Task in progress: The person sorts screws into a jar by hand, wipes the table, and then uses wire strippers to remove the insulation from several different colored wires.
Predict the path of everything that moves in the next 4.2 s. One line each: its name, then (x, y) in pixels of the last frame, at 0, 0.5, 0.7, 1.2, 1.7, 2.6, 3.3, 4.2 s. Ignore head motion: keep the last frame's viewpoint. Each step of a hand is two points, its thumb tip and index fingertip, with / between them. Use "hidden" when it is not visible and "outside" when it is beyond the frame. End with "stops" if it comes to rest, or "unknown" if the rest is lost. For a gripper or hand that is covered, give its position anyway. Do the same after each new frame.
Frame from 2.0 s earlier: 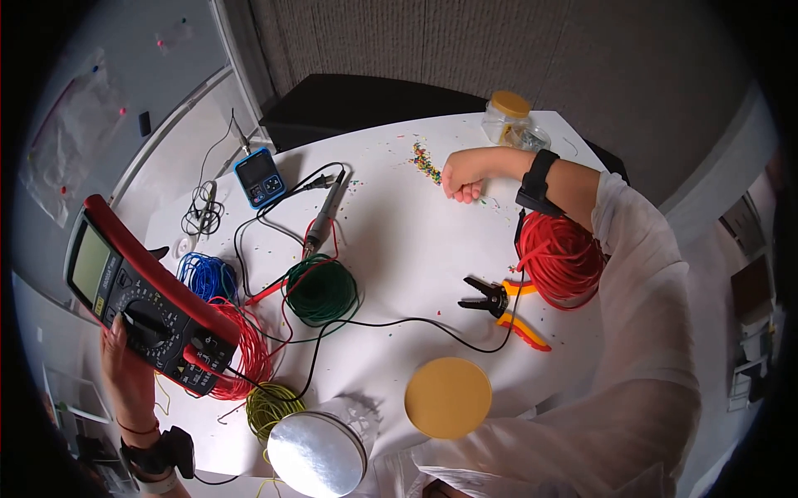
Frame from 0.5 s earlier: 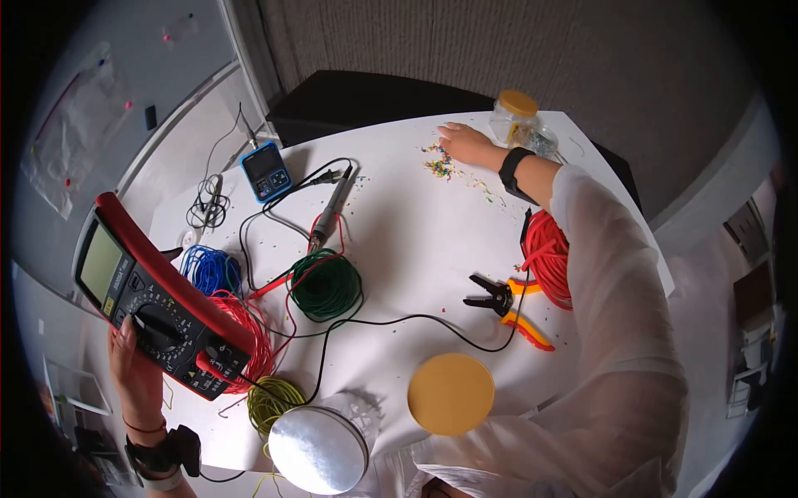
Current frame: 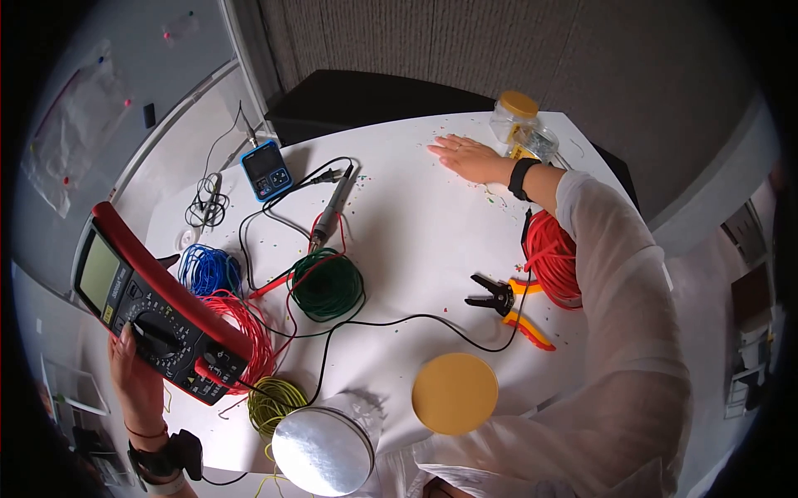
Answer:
red and black multimeter: (157, 308) (163, 297) (159, 297) (165, 293) (163, 292) (155, 300) (156, 294) (166, 287)
pile of colored insulation scraps: (449, 152) (457, 139) (460, 140) (465, 141) (466, 145) (468, 152) stops
left hand: (119, 336)/(130, 308) (122, 325)/(132, 296) (122, 327)/(132, 299) (123, 320)/(133, 293) (122, 320)/(132, 294) (121, 325)/(127, 298) (119, 319)/(128, 293) (123, 311)/(135, 292)
right hand: (445, 162)/(432, 148) (406, 158)/(392, 145) (428, 148)/(417, 136) (386, 163)/(373, 149) (438, 148)/(426, 136) (453, 112)/(450, 110) (463, 132)/(450, 113) (466, 140)/(455, 126)

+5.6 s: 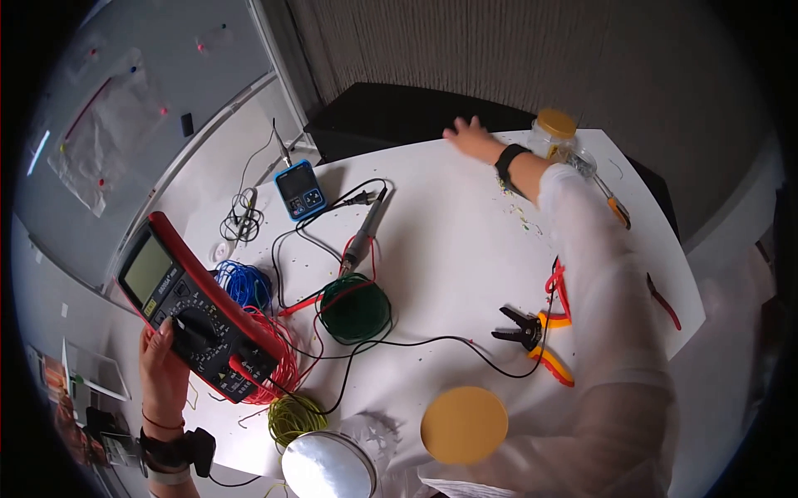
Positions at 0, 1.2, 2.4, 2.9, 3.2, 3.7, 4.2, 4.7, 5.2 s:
red and black multimeter: (196, 311) (114, 316) (175, 241) (317, 115) (452, 131) (459, 153) (446, 133) (432, 156) (433, 159)
left hand: (159, 327)/(173, 305) (79, 328)/(75, 282) (141, 262)/(152, 223) (276, 124)/(298, 87) (424, 127)/(424, 96) (449, 161)/(445, 139) (417, 207)/(401, 196) (422, 255)/(421, 251) (415, 235)/(416, 219)
right hand: (438, 141)/(446, 123) (677, 416)/(662, 418) (692, 380)/(694, 371) (587, 103)/(544, 61) (485, 84)/(466, 73) (495, 75)/(468, 104) (458, 73)/(450, 97) (445, 102)/(439, 125) (445, 106)/(439, 130)

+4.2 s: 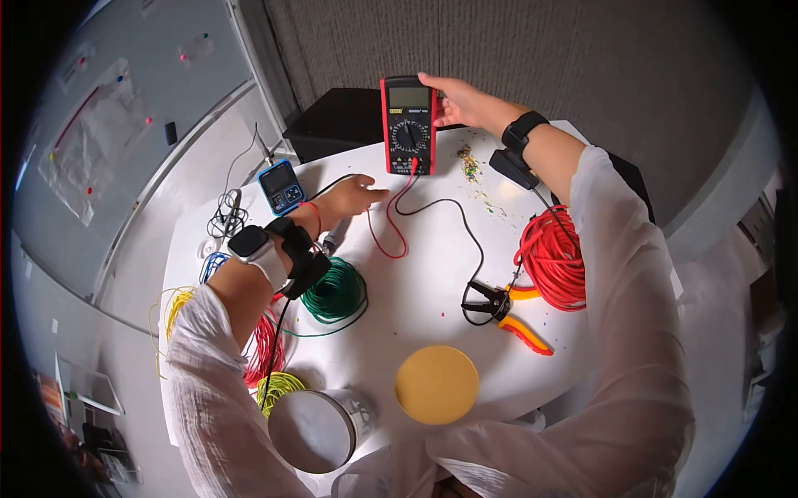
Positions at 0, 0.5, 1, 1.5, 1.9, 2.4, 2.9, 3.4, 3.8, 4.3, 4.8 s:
red and black multimeter: (409, 126) (399, 149) (401, 152) (405, 145) stops
left hand: (387, 194)/(374, 187) (393, 235)/(393, 234) (386, 218)/(387, 206) (388, 214)/(388, 190) (357, 178)/(363, 160) unknown
right hand: (418, 73)/(414, 96) (409, 101)/(406, 122) (411, 104)/(406, 127) (414, 99)/(413, 118) (513, 22)/(498, 28) (576, 337)/(576, 325) (557, 362)/(558, 356) (557, 364)/(560, 356) (580, 302)/(567, 289) (536, 239)/(527, 242) (541, 219)/(536, 227)

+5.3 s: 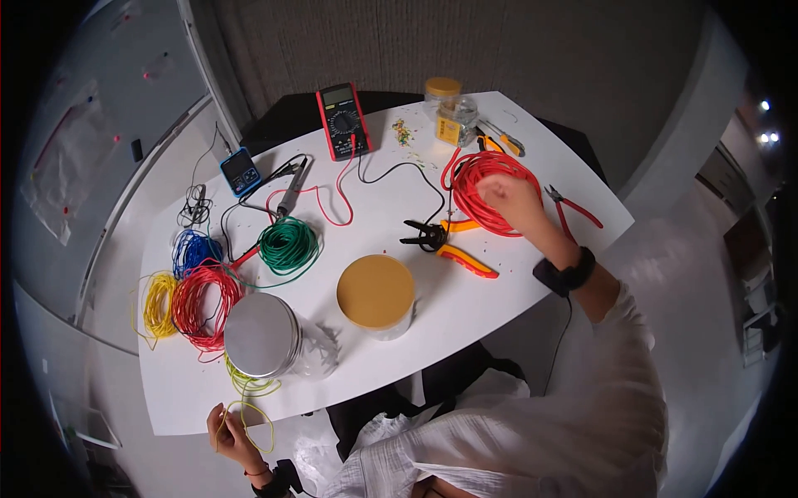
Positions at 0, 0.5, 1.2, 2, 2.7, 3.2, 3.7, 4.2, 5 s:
black multimeter test probe: (453, 177) (461, 184) (497, 112) (317, 43) (289, 184) (278, 189) (251, 227) stops
coil of yellow-green wire: (251, 377) (252, 372) (254, 360) (260, 347) (263, 347) (263, 350) (264, 354) (251, 362) (246, 373)
right hand: (477, 193)/(477, 182) (452, 192)/(450, 186) (477, 167)/(475, 130) (292, 73)/(279, 80) (296, 174)/(287, 174) (291, 180)/(292, 174) (288, 171)/(274, 164) (534, 201)/(529, 180) (506, 232)/(497, 195)

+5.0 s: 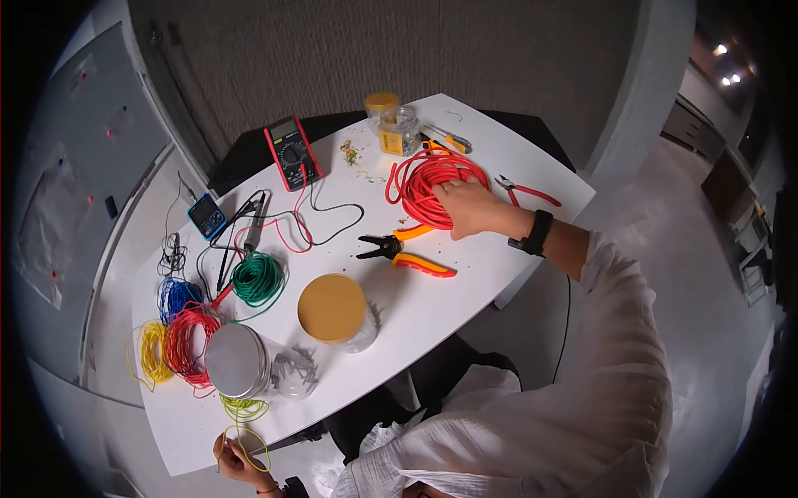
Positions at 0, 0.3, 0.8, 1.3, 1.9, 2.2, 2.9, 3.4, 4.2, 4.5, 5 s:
coil of thick red cable: (439, 187) (436, 182) (494, 105) (521, 137) (515, 148) stops
orange and yellow wire strippers: (404, 250) (404, 250) (404, 250) (404, 250) (404, 250) (404, 250) (403, 249) (429, 260) (384, 294) stops
coil of yellow-green wire: (243, 405) (244, 404) (243, 405) (243, 416) (244, 416) (244, 418) (246, 412) (247, 411) (245, 415) (247, 424) (245, 444)
right hand: (459, 229)/(444, 196) (458, 220)/(446, 190) (512, 145)/(507, 110) (533, 162)/(527, 141) (531, 177)/(520, 147) (527, 167)/(521, 146) (432, 226)/(421, 219) (466, 242)/(456, 233) (412, 263)/(387, 248) (414, 191)/(399, 179) (448, 236)/(428, 223)

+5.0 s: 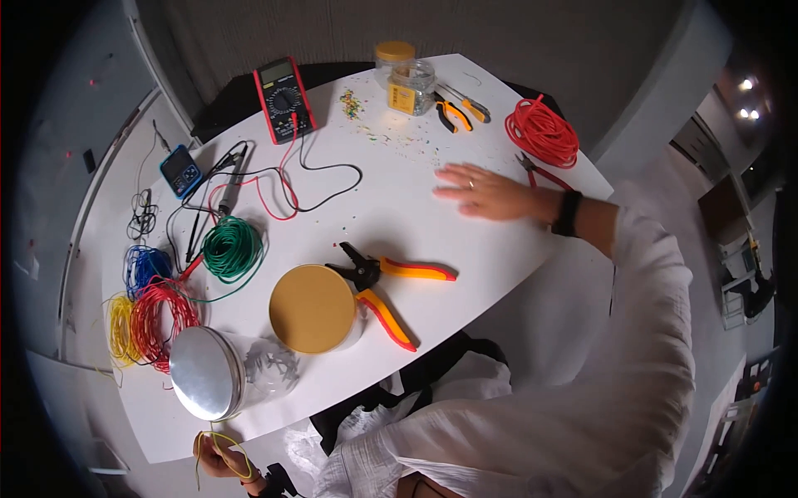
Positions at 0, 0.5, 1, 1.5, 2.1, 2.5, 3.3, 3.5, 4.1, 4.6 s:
coil of yellow-green wire: (221, 432) (226, 439) (231, 448) (205, 366) (208, 369) (211, 372) (214, 375) stops
left hand: (206, 440)/(193, 434) (208, 439)/(197, 433) (210, 442)/(201, 436) (217, 448)/(208, 442) (222, 450)/(222, 446) (216, 440)/(216, 438) (219, 444)/(221, 442) (219, 453)/(220, 451) (214, 451)/(216, 450) (212, 456)/(213, 453)
right hand: (460, 217)/(437, 197) (476, 178)/(479, 174) (374, 97)/(378, 102) (348, 115)/(352, 124) (334, 106)/(336, 115) (353, 113)/(355, 122) (406, 133)/(412, 140) (368, 114)/(374, 116) (351, 122)/(354, 112) (331, 115)/(332, 102)

